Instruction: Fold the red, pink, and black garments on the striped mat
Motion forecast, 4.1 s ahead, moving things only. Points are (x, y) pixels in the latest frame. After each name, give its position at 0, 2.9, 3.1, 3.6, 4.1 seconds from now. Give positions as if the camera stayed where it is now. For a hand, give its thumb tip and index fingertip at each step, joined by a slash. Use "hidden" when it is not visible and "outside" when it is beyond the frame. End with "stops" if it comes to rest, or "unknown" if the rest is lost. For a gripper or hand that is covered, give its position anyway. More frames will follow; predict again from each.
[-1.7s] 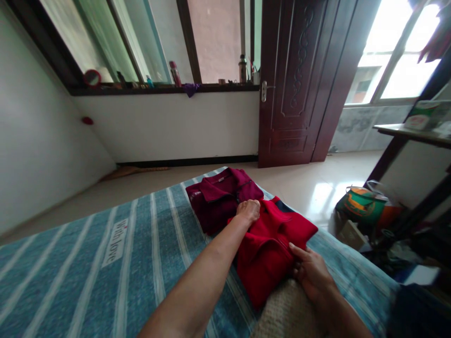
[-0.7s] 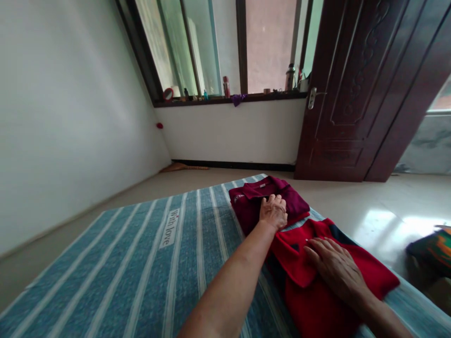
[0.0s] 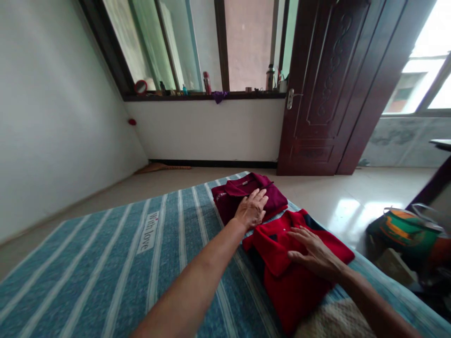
left hand: (264, 212)/(268, 200) outside outside outside outside
right hand: (287, 254)/(283, 235) outside outside outside outside

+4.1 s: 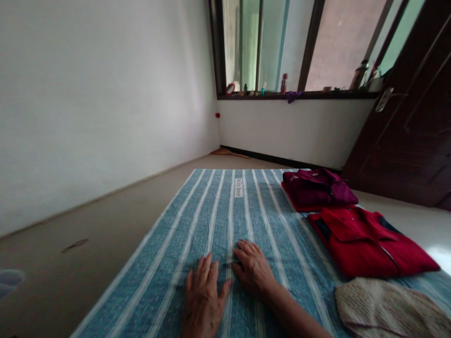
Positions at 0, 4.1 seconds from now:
left hand: (226, 279)/(219, 264) (225, 296)/(218, 316)
right hand: (236, 267)/(231, 255) (254, 260)/(253, 274)

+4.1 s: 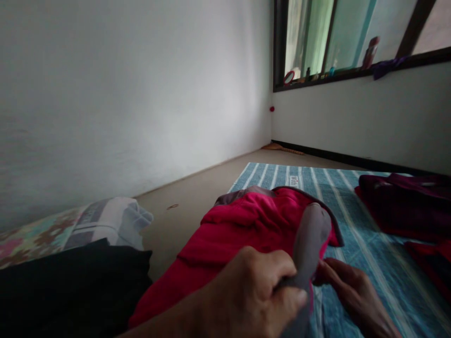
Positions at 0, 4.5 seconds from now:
pink and gray fleece jacket: (243, 239) (281, 243)
left hand: (298, 292)/(290, 307) (217, 236)/(214, 233)

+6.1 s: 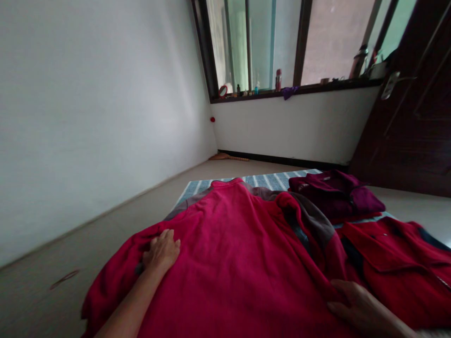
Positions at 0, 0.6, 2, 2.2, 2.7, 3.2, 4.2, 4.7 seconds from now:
pink and gray fleece jacket: (236, 263) (248, 248) (238, 219) (237, 221) (237, 215) stops
left hand: (176, 238)/(174, 231) (193, 235)/(186, 227) (208, 209)/(202, 206) stops
right hand: (331, 304)/(324, 302) (320, 226)/(325, 223) (272, 197)/(271, 196) (281, 200)/(281, 201) (255, 199)/(256, 194) (255, 201)/(258, 192) unknown

